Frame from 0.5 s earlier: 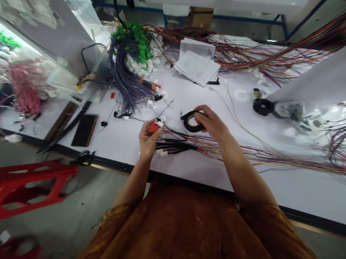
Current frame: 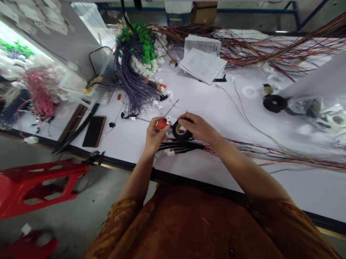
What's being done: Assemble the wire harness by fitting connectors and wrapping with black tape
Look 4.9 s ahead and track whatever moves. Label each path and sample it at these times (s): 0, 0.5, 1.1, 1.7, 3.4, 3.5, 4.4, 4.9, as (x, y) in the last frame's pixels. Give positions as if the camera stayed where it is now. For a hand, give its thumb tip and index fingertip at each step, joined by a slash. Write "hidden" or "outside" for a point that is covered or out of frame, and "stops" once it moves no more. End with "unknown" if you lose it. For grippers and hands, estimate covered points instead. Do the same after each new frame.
black tape roll: (181, 129) (191, 128) (199, 126) (199, 125) (214, 132) (212, 131) (220, 124) (223, 121)
multicolored wire harness with black branches: (205, 147) (218, 147) (228, 149) (232, 147) (240, 148) (243, 147) (215, 139) (211, 141)
left hand: (170, 126)/(164, 119) (173, 127)/(164, 121) (176, 127)/(171, 122) (200, 135)/(196, 136) (203, 130)/(200, 131) (203, 129)/(200, 130) (196, 125)/(196, 125) (196, 127)/(192, 132)

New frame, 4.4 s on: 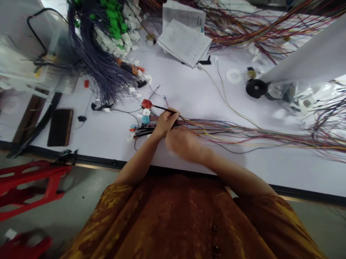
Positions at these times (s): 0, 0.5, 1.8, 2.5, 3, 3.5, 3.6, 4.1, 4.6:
multicolored wire harness with black branches: (198, 127) (194, 130) (196, 140) (192, 138) (188, 136) (190, 137) (188, 136) (193, 136) (193, 136)
thin pale wires with white connectors: (223, 92) (223, 92) (222, 82) (173, 116) (168, 117) (163, 113) (162, 112) (167, 111) (168, 110)
left hand: (179, 113)/(179, 114) (178, 115)/(174, 121) (170, 118)/(168, 121) (167, 109)/(170, 110) (168, 119)/(168, 116) (156, 110)/(156, 104) (158, 110)/(156, 103) (157, 107)/(156, 101) unknown
right hand: (177, 119)/(174, 124) (192, 121)/(189, 122) (225, 88)/(226, 85) (176, 113)/(175, 117) (171, 109)/(171, 109) (170, 107)/(173, 108) (168, 105)/(171, 106) (246, 118)/(242, 121) (273, 139)/(267, 140)

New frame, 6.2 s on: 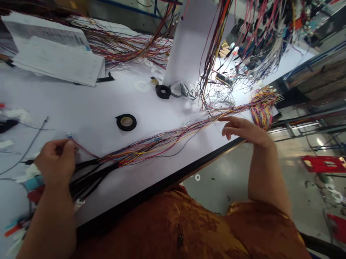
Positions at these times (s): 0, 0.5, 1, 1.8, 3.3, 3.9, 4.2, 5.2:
thin pale wires with white connectors: hidden hidden hidden (67, 154) (58, 144) (68, 146) (69, 146) (63, 148)
left hand: (73, 145)/(70, 140) (74, 143)/(73, 141) (72, 142)/(72, 140) (37, 144)/(46, 145) (46, 143)/(57, 138) (56, 142)/(66, 146) (58, 141)/(68, 146) (53, 141)/(63, 149)
right hand: (224, 129)/(223, 125) (256, 104)/(254, 105) (121, 146)/(121, 144) (80, 148)/(91, 147) (67, 145)/(77, 146) (72, 143)/(81, 145) (76, 143)/(83, 146) (73, 150)/(80, 153)

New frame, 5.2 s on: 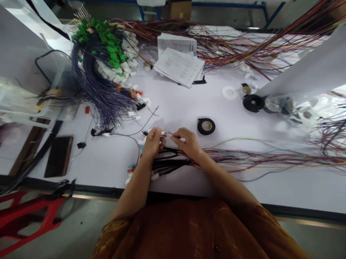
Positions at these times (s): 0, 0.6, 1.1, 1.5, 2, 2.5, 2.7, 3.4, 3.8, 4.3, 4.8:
multicolored wire harness with black branches: (192, 160) (191, 159) (192, 158) (192, 158) (192, 157) (201, 159) (202, 151) (189, 154) (194, 160) (197, 162) (202, 163)
thin pale wires with white connectors: (165, 134) (166, 133) (166, 132) (167, 132) (170, 134) (164, 137) (162, 138) (154, 144) (148, 148) (151, 151) (152, 152)
left hand: (163, 127)/(163, 133) (163, 129)/(165, 127) (163, 130)/(164, 128) (164, 130)/(165, 129) (167, 133)/(168, 131) (163, 134)/(163, 131) (156, 132)/(156, 131) (155, 145)/(152, 145) (150, 147)/(150, 150) (151, 149)/(152, 150) (148, 147)/(148, 150)
right hand: (170, 138)/(172, 142) (170, 137)/(172, 139) (172, 132)/(174, 136) (174, 132)/(176, 136) (173, 133)/(174, 137) (169, 137)/(168, 139) (163, 136)/(163, 137) (151, 150)/(151, 146) (154, 152)/(153, 152) (156, 152)/(156, 153) (168, 150)/(169, 153)

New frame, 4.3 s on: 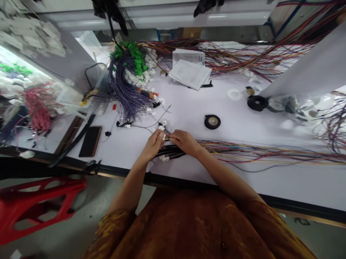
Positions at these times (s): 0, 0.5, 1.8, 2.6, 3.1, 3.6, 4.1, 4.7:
black tape roll: (212, 122) (212, 122) (192, 128) (193, 136) (193, 143) (195, 135) (196, 129) (201, 134)
multicolored wire harness with black branches: (204, 147) (209, 149) (204, 147) (218, 145) (218, 148) (210, 149) stops
thin pale wires with white connectors: (165, 137) (166, 138) (169, 126) (191, 144) (172, 123) (200, 154) (170, 131) (187, 117)
left hand: (167, 132)/(166, 136) (164, 131)/(163, 136) (178, 129)/(176, 132) (187, 138)/(188, 140) (182, 126)/(182, 132) (193, 147)/(194, 148) (181, 134)/(181, 137) (191, 131)/(191, 132)
right hand: (169, 139)/(169, 141) (179, 138)/(180, 142) (195, 124)/(194, 121) (184, 129)/(185, 129) (195, 147)/(195, 132) (183, 138)/(182, 133) (199, 131)/(201, 131) (204, 137)/(204, 129)

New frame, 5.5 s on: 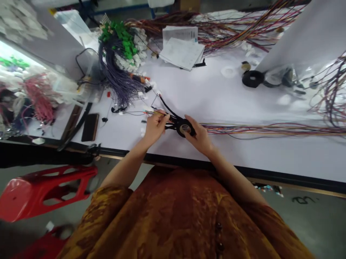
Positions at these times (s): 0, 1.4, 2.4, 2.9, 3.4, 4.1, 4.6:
black tape roll: (185, 128) (171, 128) (183, 125) (182, 126) (191, 118) (204, 107) hidden
multicolored wire harness with black branches: (208, 129) (191, 127) (212, 131) (210, 130) (207, 125) (201, 126) (202, 112)
left hand: (170, 115)/(168, 121) (176, 113)/(175, 119) (176, 122)/(179, 122) (178, 123)/(178, 126) (178, 121)/(179, 122) (146, 112)/(147, 114) (113, 116)/(113, 117)
right hand: (187, 131)/(184, 116) (175, 142)/(176, 129) (182, 129)/(179, 120) (180, 129)/(179, 126) (190, 108)/(192, 103) (178, 124)/(178, 124) (194, 90)/(192, 102)

